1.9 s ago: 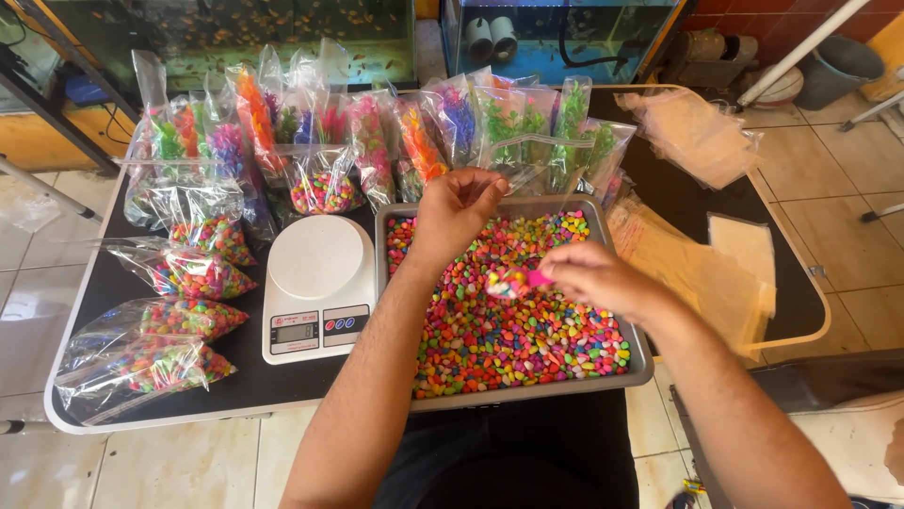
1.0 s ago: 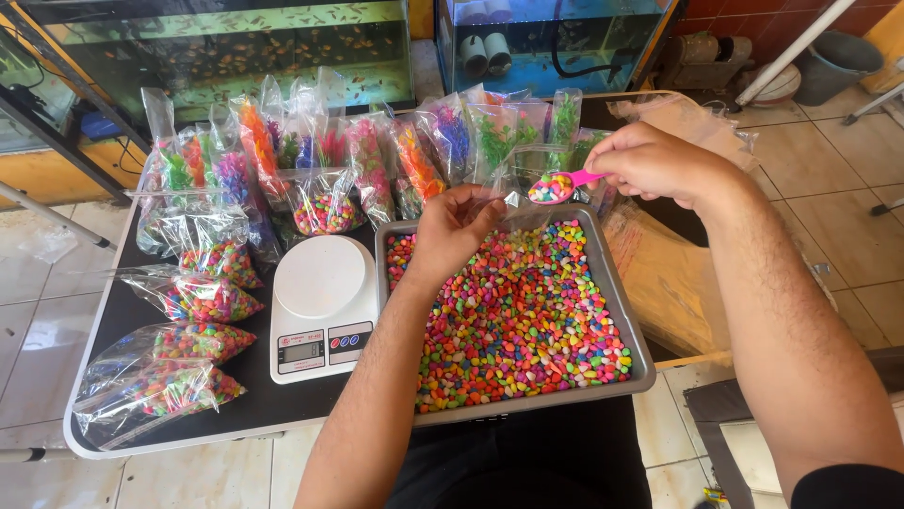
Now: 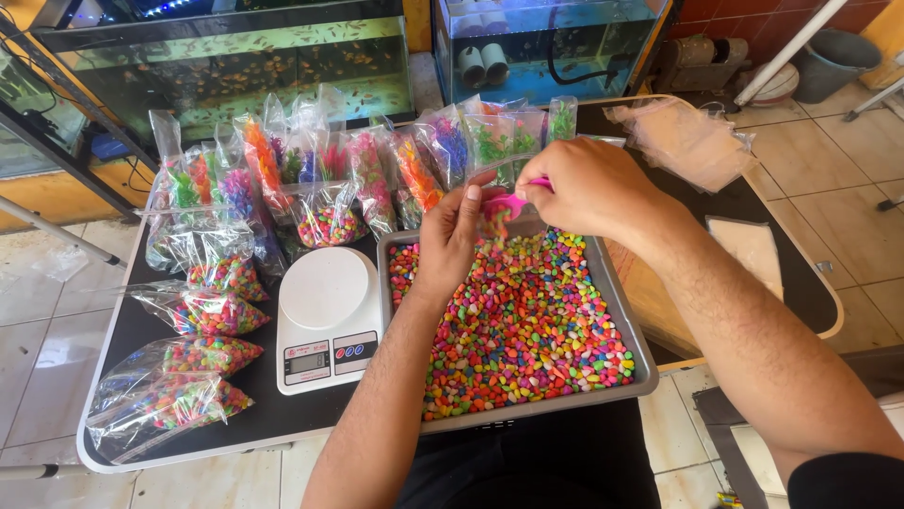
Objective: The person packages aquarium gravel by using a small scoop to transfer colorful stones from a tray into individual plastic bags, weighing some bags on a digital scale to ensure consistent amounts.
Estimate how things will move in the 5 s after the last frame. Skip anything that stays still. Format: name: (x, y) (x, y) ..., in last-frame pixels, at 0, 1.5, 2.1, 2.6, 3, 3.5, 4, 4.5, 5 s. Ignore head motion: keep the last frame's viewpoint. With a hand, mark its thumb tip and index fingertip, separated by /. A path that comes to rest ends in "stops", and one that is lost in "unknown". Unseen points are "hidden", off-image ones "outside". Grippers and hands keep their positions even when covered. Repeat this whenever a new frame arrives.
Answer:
pink plastic scoop: (514, 201) (568, 299) (537, 329) (519, 321) (567, 226) (540, 163) (536, 169) (529, 176) (548, 181)
clear zip bag with colorful gravel: (501, 215) (518, 196) (523, 207) (516, 202) (516, 202) (515, 222) (516, 211) stops
left hand: (477, 188)/(501, 181) (496, 205)/(496, 184) (501, 204)/(501, 184) (499, 198)/(503, 191) (496, 206)/(500, 202) (495, 212)/(500, 202) (490, 196)/(498, 178) (482, 191)/(498, 174) (489, 193)/(510, 181)
right hand: (526, 187)/(550, 218) (591, 299)/(576, 304) (540, 319)/(552, 344) (535, 302)/(518, 314) (590, 211)/(573, 224) (557, 144)/(551, 158) (545, 152)/(539, 163) (538, 155)/(538, 173) (562, 167)/(572, 170)

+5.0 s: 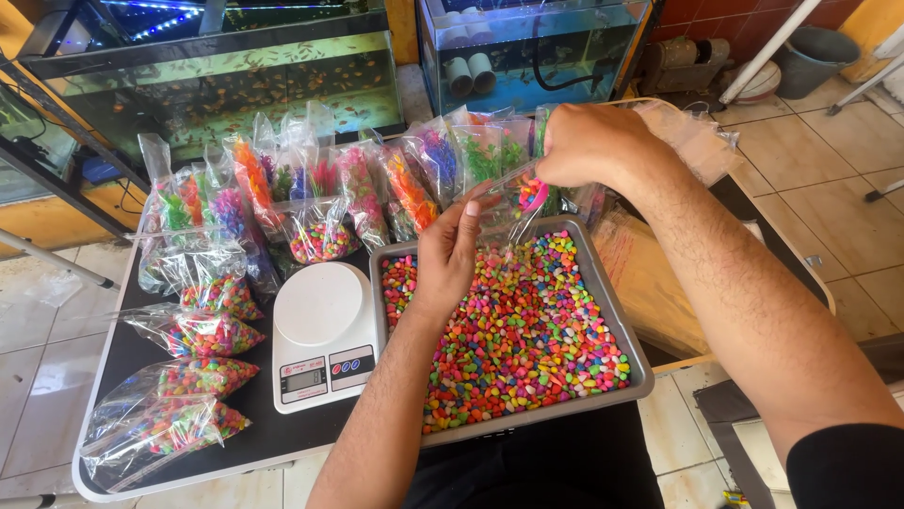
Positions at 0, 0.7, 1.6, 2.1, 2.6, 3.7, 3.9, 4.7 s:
pink plastic scoop: (534, 189) (543, 178) (526, 332) (452, 361) (543, 288) (545, 329) (512, 335) (558, 227)
left hand: (476, 204)/(497, 192) (478, 205)/(486, 179) (495, 229)/(495, 220) stops
right hand: (547, 175)/(558, 178) (558, 169)/(575, 194) (553, 329)/(540, 334) (482, 350)/(467, 361) (579, 284)/(557, 286) (552, 325)/(554, 352) (516, 325)/(513, 345) (581, 209)/(563, 228)

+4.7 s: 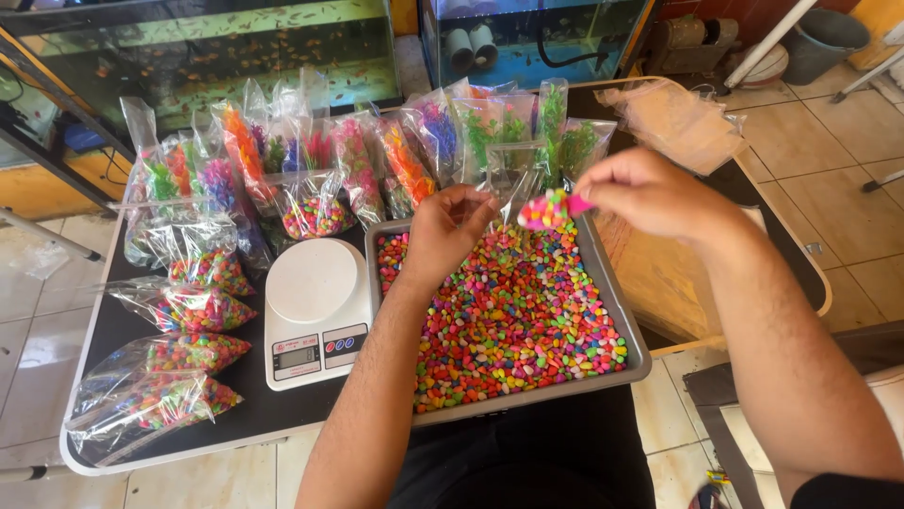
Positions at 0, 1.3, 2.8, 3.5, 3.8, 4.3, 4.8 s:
pink plastic scoop: (564, 208) (551, 164) (551, 304) stops
clear zip bag with colorful gravel: (510, 201) (507, 209) (513, 206) (477, 142) (488, 144) (490, 143) (495, 149)
left hand: (496, 205)/(494, 201) (480, 188)/(498, 183) (488, 193)/(498, 200) (513, 216)/(503, 180) (508, 220)/(501, 185) (507, 219)/(494, 176) (515, 232)/(501, 172)
right hand: (589, 189)/(569, 209) (568, 156)/(578, 182) (540, 193)/(539, 190) (511, 213)/(510, 166) (527, 210)/(526, 180) (526, 199)/(522, 160) (519, 203)/(520, 175)

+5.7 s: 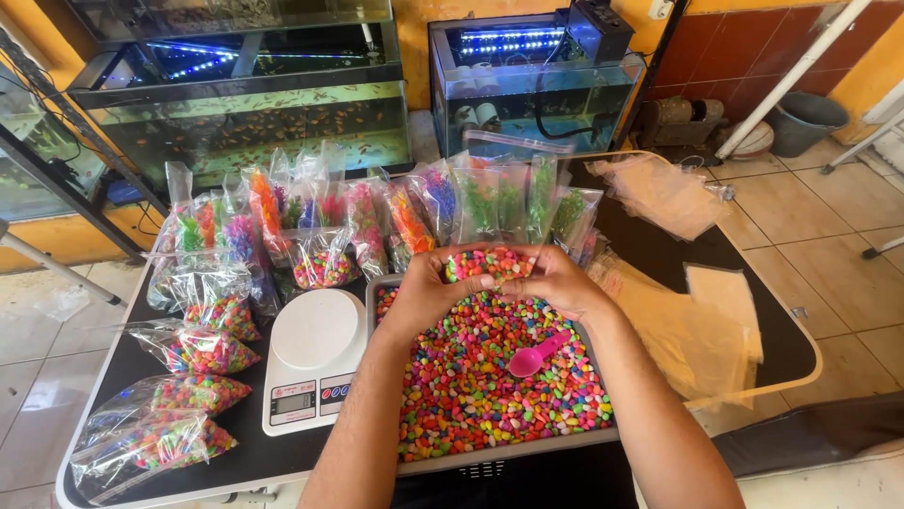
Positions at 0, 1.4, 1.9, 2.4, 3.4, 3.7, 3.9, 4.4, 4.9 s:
pink plastic scoop: (537, 355) (537, 355) (531, 350) (477, 368) (489, 372) (509, 337) (498, 328) (549, 348) (539, 369)
clear zip bag with colorful gravel: (500, 222) (499, 274) (493, 277) (485, 284) (492, 269) (492, 277) (495, 272) stops
left hand: (495, 279)/(490, 240) (476, 244)/(487, 238) (481, 241)/(492, 243) (477, 235)/(475, 239) (479, 222)/(477, 223) (504, 243)/(501, 210) (509, 233)/(506, 230) (490, 224)/(485, 224) (481, 228)/(481, 226)
right hand: (497, 289)/(492, 251) (534, 275)/(532, 261) (550, 346)/(539, 338) (503, 370)/(491, 368) (534, 365)/(507, 373) (551, 342)/(523, 342) (537, 333)/(508, 330) (586, 352)/(564, 358) (551, 373)/(556, 389)

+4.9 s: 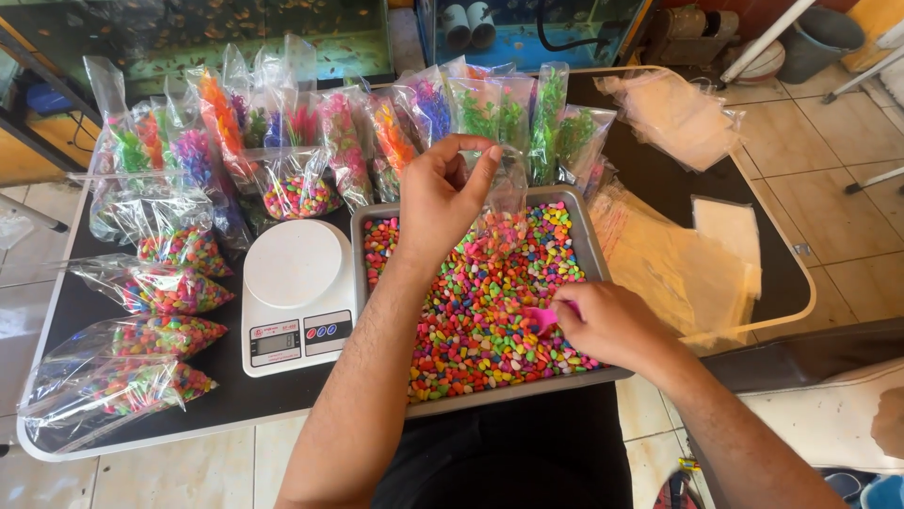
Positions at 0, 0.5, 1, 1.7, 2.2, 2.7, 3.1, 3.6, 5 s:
pink plastic scoop: (545, 315) (492, 323) (520, 291) (545, 177) (536, 289) (550, 278) (550, 278) (552, 276) (561, 189)
clear zip bag with colorful gravel: (499, 205) (492, 207) (490, 209) (486, 213) (491, 206) (500, 204) (515, 200) (518, 213) (510, 217)
left hand: (490, 154)/(489, 152) (482, 151)/(485, 152) (488, 156)/(485, 157) (482, 156)/(484, 141) (494, 242)/(472, 200) (482, 211)/(486, 206) (500, 216)/(505, 184) (499, 191)/(495, 178) (493, 159)/(499, 155)
right hand: (557, 319)/(561, 335) (496, 323)/(488, 331) (549, 282)/(536, 300) (574, 163)/(564, 189) (555, 279)/(543, 293) (522, 207)/(522, 201) (558, 209)/(559, 200) (561, 283)/(545, 269) (577, 184)/(563, 202)

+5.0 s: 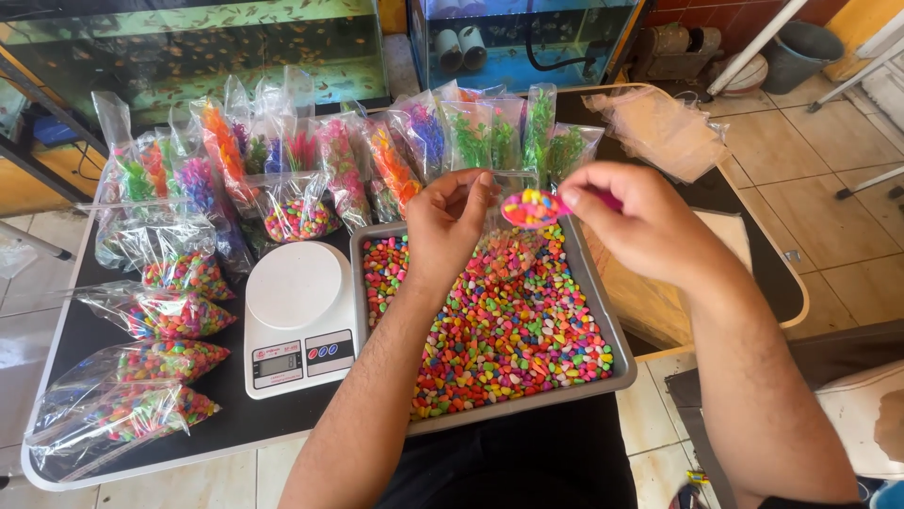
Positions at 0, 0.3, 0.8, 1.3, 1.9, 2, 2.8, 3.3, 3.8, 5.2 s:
pink plastic scoop: (554, 206) (538, 192) (526, 207) (511, 203) (564, 230) (565, 267) (517, 310) (486, 316) (537, 236) (514, 195)
right hand: (568, 201)/(556, 218) (552, 185)/(543, 198) (540, 191)/(534, 198) (527, 203)/(519, 208) (578, 236)/(570, 220) (583, 269)/(587, 271) (527, 309)/(526, 327) (496, 306)/(485, 317) (552, 231)/(552, 264) (529, 180)/(540, 220)

